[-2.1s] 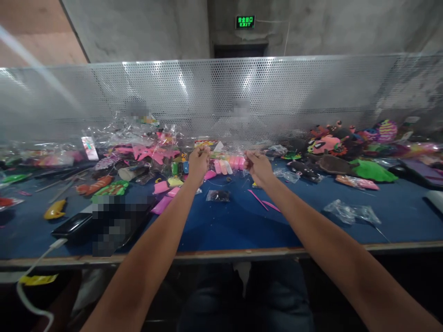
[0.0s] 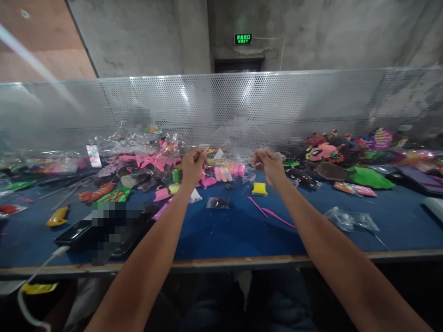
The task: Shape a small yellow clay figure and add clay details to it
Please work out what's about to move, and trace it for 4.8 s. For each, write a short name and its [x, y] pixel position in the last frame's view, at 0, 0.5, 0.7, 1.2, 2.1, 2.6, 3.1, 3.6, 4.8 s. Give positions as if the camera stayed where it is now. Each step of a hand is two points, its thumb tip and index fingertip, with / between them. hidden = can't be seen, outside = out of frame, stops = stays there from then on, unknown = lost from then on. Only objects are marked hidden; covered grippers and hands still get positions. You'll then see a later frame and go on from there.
thin clear plastic string: [232, 159] [233, 195] [229, 199] stops
left hand: [206, 151]/[209, 154] [215, 157]/[216, 161] [218, 161]/[219, 165] [224, 163]/[225, 168] [228, 161]/[229, 166] [228, 162]/[229, 169] unknown
right hand: [257, 149]/[255, 154] [250, 159]/[247, 148] [246, 165]/[238, 157] [239, 169]/[229, 164] [235, 168]/[228, 166] [235, 164]/[231, 168] [245, 157]/[245, 165] [237, 164]/[238, 168] [236, 162]/[239, 167]

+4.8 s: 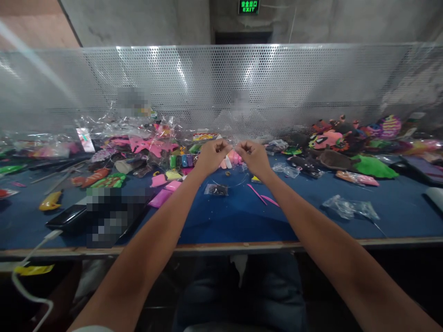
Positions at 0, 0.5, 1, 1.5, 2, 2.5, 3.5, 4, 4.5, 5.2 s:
thin clear plastic string: [229, 187] [229, 187] [230, 184] [229, 181] [230, 177] stops
left hand: [231, 147]/[227, 154] [230, 147]/[225, 154] [230, 147]/[225, 155] [228, 146]/[222, 155] [227, 147]/[222, 154] [229, 149]/[220, 157] [229, 153]/[227, 157] [227, 148]/[227, 154] [230, 155]/[229, 160] [228, 145]/[226, 155]
right hand: [235, 147]/[238, 153] [235, 147]/[238, 151] [230, 150]/[236, 153] [234, 149]/[231, 156] [231, 151]/[237, 159] [234, 156]/[236, 159] [229, 150]/[233, 159] [229, 147]/[232, 154] [230, 159]/[235, 162] [235, 149]/[235, 157]

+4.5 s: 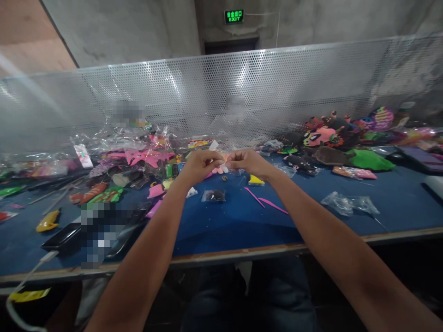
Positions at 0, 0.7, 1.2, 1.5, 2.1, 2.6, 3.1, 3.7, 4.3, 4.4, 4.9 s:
thin clear plastic string: [225, 184] [224, 182] [225, 182] [225, 183] [225, 186] [226, 194] [226, 198] [225, 190] [225, 196] [227, 199] [225, 200]
left hand: [224, 161]/[223, 165] [221, 151]/[220, 162] [224, 155]/[223, 162] [225, 157]/[222, 165] [220, 153]/[218, 154] [220, 152]/[221, 154] [221, 157]/[219, 162] [218, 152]/[219, 151] [222, 157]/[219, 157] [220, 156]/[219, 156] [224, 156]/[224, 157]
right hand: [224, 165]/[230, 167] [228, 154]/[229, 162] [227, 155]/[232, 163] [225, 165]/[233, 166] [222, 155]/[227, 162] [224, 155]/[230, 162] [227, 159]/[230, 164] [227, 155]/[231, 162] stops

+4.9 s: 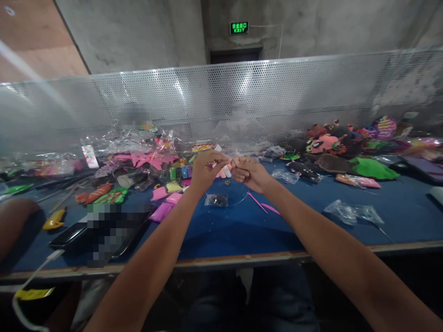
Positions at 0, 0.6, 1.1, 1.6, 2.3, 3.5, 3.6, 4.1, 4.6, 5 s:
thin clear plastic string: [229, 205] [232, 216] [238, 217] [230, 209] [230, 210] [231, 210] [230, 211] [231, 209] [228, 205] [228, 214]
left hand: [229, 161]/[229, 162] [224, 165]/[226, 166] [227, 168]/[224, 178] [224, 165]/[221, 161] [229, 167]/[224, 172] [225, 173]/[225, 176] [225, 172]/[224, 176] [224, 167]/[224, 168] stops
right hand: [232, 161]/[235, 168] [229, 165]/[234, 171] [229, 169]/[232, 174] [230, 162]/[233, 170] [228, 166]/[234, 173] [229, 172]/[232, 177] [230, 171]/[231, 177] [230, 167]/[229, 172] [228, 170]/[229, 174] [230, 170]/[227, 173]

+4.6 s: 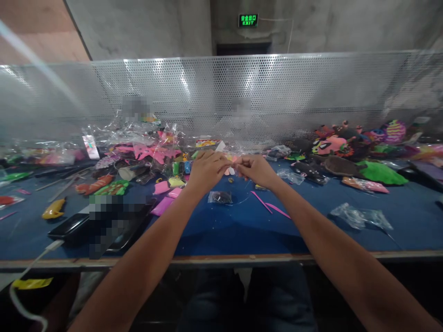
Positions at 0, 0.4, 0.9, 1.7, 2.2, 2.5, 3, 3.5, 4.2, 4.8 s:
thin clear plastic string: [232, 203] [231, 211] [231, 206] [232, 215] [227, 203] [231, 201] [231, 196] [229, 190] [231, 191] [230, 184]
left hand: [228, 164]/[230, 165] [227, 163]/[228, 165] [229, 163]/[229, 165] [230, 163]/[230, 168] [226, 159]/[225, 162] [229, 161]/[230, 164] [231, 163]/[233, 165] [229, 164]/[231, 167] [231, 163]/[232, 166] [229, 158]/[224, 158]

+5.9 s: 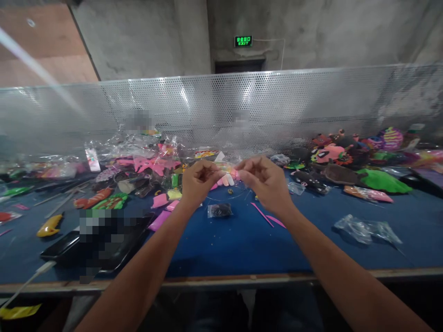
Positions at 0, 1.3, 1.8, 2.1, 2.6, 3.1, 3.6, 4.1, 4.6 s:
thin clear plastic string: [228, 198] [231, 219] [233, 231] [234, 235] [230, 232] [233, 227] [234, 223] [234, 221] [240, 199]
left hand: [224, 172]/[216, 173] [227, 176]/[227, 173] [230, 180]/[228, 184] [233, 182]/[230, 187] [231, 178]/[229, 183] [229, 180]/[231, 182] [227, 182]/[228, 174] [228, 179]/[228, 177] [230, 187]/[231, 184]
right hand: [237, 172]/[234, 173] [236, 178]/[231, 180] [235, 180]/[233, 185] [237, 180]/[234, 187] [235, 180]/[237, 189] [235, 181]/[232, 182] [238, 179]/[237, 181] [242, 174]/[242, 180] [258, 162]/[255, 167]

